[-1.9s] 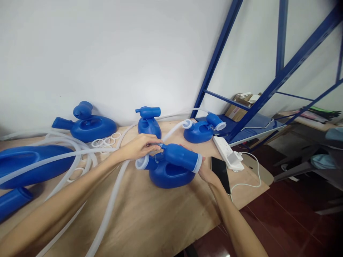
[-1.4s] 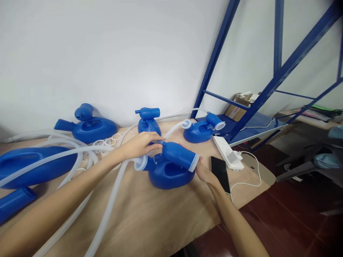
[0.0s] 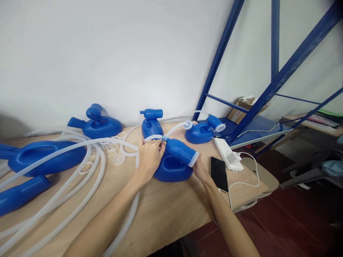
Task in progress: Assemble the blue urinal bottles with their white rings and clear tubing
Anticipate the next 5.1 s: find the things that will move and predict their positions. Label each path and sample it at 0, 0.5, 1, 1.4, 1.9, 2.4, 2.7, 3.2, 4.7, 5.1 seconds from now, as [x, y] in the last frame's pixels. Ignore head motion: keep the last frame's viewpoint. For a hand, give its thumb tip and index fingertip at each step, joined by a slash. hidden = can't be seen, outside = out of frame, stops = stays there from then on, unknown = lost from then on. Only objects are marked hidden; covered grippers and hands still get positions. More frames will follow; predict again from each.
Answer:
blue urinal receiver cup: [181, 151] [179, 152] [179, 154] [180, 156] [178, 155] [175, 158] [173, 156] [172, 154] [152, 125] [171, 117]
clear tubing: [134, 206] [134, 206] [133, 201] [132, 201] [133, 200] [132, 199] [131, 200] [130, 198] [115, 182] [109, 186]
left hand: [163, 142]/[162, 148] [163, 143]/[162, 148] [160, 141]/[162, 146] [161, 142]/[163, 146] [160, 142]/[162, 145] [158, 140]/[161, 144] [157, 139]/[160, 144] [156, 140]/[160, 142] [134, 121]/[138, 126] [137, 129]/[137, 133]
right hand: [197, 151]/[180, 143] [183, 133]/[166, 134] [172, 149]/[163, 136] [171, 155]/[162, 137] [170, 154]/[161, 137] [164, 151]/[159, 135] [161, 149]/[158, 136] [160, 148]/[159, 136] [166, 139]/[173, 102] [197, 113]/[187, 98]

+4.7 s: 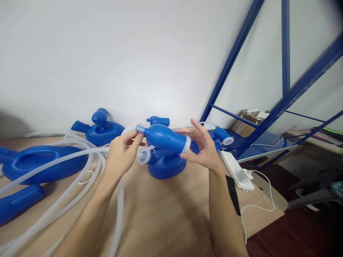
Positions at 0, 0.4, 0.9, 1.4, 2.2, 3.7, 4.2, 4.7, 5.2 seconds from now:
blue urinal bottle: [167, 164] [167, 164] [167, 164] [167, 164] [167, 164] [167, 164] [182, 166] [180, 144] [222, 127]
blue urinal receiver cup: [165, 138] [187, 130] [189, 132] [186, 134] [185, 134] [174, 133] [175, 142] [202, 123] [265, 117]
clear tubing: [121, 203] [121, 213] hidden hidden [142, 205] [180, 209] [192, 209] [223, 209] [236, 206]
left hand: [146, 133]/[148, 137] [150, 143]/[149, 147] [153, 130]/[156, 129] [158, 133]/[161, 137] [161, 138]/[156, 149] [164, 146]/[162, 156] [174, 154]/[172, 164] [191, 168]/[192, 173] unknown
right hand: [180, 155]/[189, 116] [216, 130]/[204, 113] [216, 129]/[203, 122] [210, 130]/[197, 121] [210, 129]/[196, 121] [174, 142]/[179, 127] [173, 157]/[175, 132] [192, 135]/[198, 123] [238, 124]/[259, 123]

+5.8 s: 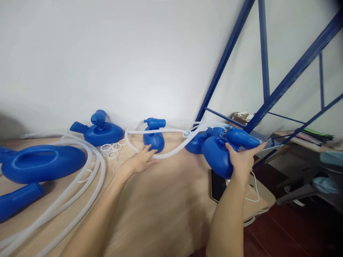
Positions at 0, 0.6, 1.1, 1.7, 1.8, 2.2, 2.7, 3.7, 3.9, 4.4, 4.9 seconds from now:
blue urinal bottle: [217, 156] [196, 155] [191, 148] [194, 155] stops
blue urinal receiver cup: [241, 138] [211, 140] [205, 134] [207, 140] stops
clear tubing: [161, 156] [170, 106] [173, 129] [141, 142] stops
blue urinal bottle: [154, 141] [154, 141] [154, 141] [145, 139] [143, 138] [136, 153] [137, 157] [129, 183] [140, 189] [152, 190] [154, 183]
blue urinal receiver cup: [156, 124] [156, 124] [156, 124] [156, 124] [156, 124] [156, 132] [156, 135] [160, 155] [166, 164] [169, 167] [167, 160]
white plastic ring: hidden hidden hidden hidden hidden hidden [115, 165] [129, 145] [140, 155] [139, 163] [138, 169]
left hand: [155, 159]/[155, 152] [170, 96]/[169, 86] [165, 123]/[165, 115] [124, 150]/[122, 144] [122, 164]/[121, 155] [120, 167]/[121, 161] [113, 167]/[121, 159] [129, 148]/[131, 143] [139, 153]/[142, 148] [141, 168]/[142, 158] [139, 178]/[147, 162]
right hand: [225, 146]/[264, 144] [202, 143]/[227, 144] [193, 142]/[216, 143] [151, 141]/[160, 131] [147, 140]/[156, 128] [144, 155]/[150, 134] [158, 138]/[161, 138] [154, 156]/[151, 148] [156, 161]/[154, 154] [167, 184]/[168, 154] [157, 173]/[164, 151]

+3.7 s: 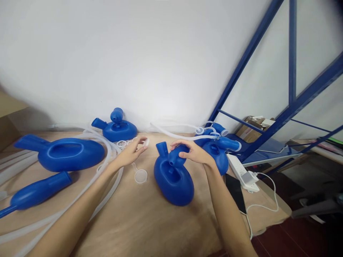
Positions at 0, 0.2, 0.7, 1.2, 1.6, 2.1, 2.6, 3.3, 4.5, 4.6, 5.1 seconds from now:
blue urinal bottle: [174, 180] [180, 187] [181, 188] [179, 183] [177, 180] [177, 179] [178, 178] [176, 179] [176, 175] stops
blue urinal receiver cup: [178, 155] [185, 164] [187, 167] [183, 161] [181, 157] [180, 158] [178, 156] [175, 154] [176, 140] [172, 148] [157, 150]
white plastic ring: [146, 143] [157, 153] [156, 161] [156, 167] [157, 165] [154, 164] [153, 162] hidden [151, 160] stops
white plastic ring: hidden [123, 144] [123, 144] [123, 144] [123, 144] [125, 142] [127, 141] [159, 150] [145, 130] [151, 138] [138, 145]
left hand: [146, 146]/[147, 141] [158, 151]/[158, 147] [160, 166]/[159, 157] [158, 175]/[164, 161] [163, 170]/[162, 157] [140, 142]/[139, 146] [131, 145]/[129, 146] [161, 148]/[161, 155] [146, 131]/[147, 134] [152, 136]/[147, 138] [146, 137]/[148, 137]
right hand: [175, 156]/[170, 147] [178, 160]/[173, 154] [189, 184]/[186, 154] [174, 172]/[181, 151] [172, 170]/[179, 147] [172, 171]/[178, 146] [175, 168]/[176, 145] [172, 165]/[174, 144] [186, 152]/[173, 128] [192, 154]/[167, 133] [171, 146]/[169, 123]

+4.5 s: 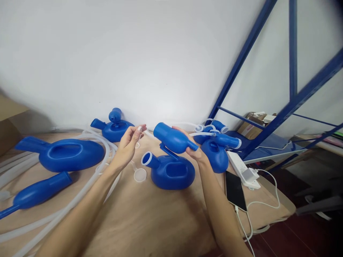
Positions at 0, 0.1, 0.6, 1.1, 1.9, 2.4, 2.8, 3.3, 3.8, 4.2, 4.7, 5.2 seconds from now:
blue urinal receiver cup: [173, 138] [168, 146] [154, 148] [155, 152] [162, 146] [173, 142] [162, 147] [159, 148] [155, 151] [160, 152] [157, 145] [157, 149]
white plastic ring: [140, 129] [145, 136] [133, 144] [135, 149] [146, 145] [163, 135] [148, 143] hidden hidden hidden hidden hidden
translucent cap with strap: [140, 175] [140, 175] [140, 175] [140, 175] [140, 175] [141, 175] [115, 133] [143, 140] [138, 144] [145, 153] [137, 143] [141, 148]
left hand: [142, 130]/[143, 133] [146, 135]/[143, 137] [142, 136]/[144, 136] [152, 147]/[150, 137] [143, 139]/[148, 132] [146, 180]/[146, 172] [123, 135]/[122, 127] [139, 140]/[148, 128] [150, 146]/[148, 132] [157, 157]/[159, 136] [151, 140]/[145, 139] [155, 147]/[151, 133]
right hand: [182, 149]/[170, 126] [187, 151]/[163, 131] [167, 144]/[165, 121] [160, 153]/[156, 141] [167, 144]/[164, 136] [177, 143]/[176, 136] [168, 141]/[163, 139] [161, 137]/[150, 145] [158, 135]/[149, 148] [161, 137]/[151, 143] [169, 130]/[156, 135] [150, 160]/[151, 141]

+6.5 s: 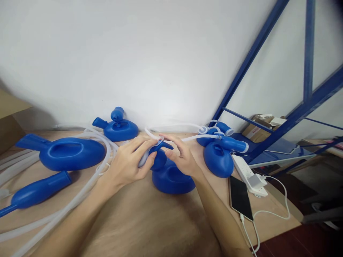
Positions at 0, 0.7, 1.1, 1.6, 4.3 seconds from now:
blue urinal receiver cup: [158, 157] [157, 161] [156, 163] [154, 161] [194, 156]
translucent cap with strap: [144, 158] [143, 168] [142, 170] [141, 172] hidden
clear tubing: [109, 150] [109, 150] [109, 150] [109, 150] [105, 136]
left hand: [154, 153]/[161, 142] [158, 159]/[163, 160] [158, 162]/[163, 165] [158, 166]/[168, 166] [108, 139]/[104, 127]
right hand: [162, 148]/[158, 135] [166, 153]/[166, 155] [162, 154]/[166, 158] [166, 156]/[162, 158] [184, 153]/[183, 146]

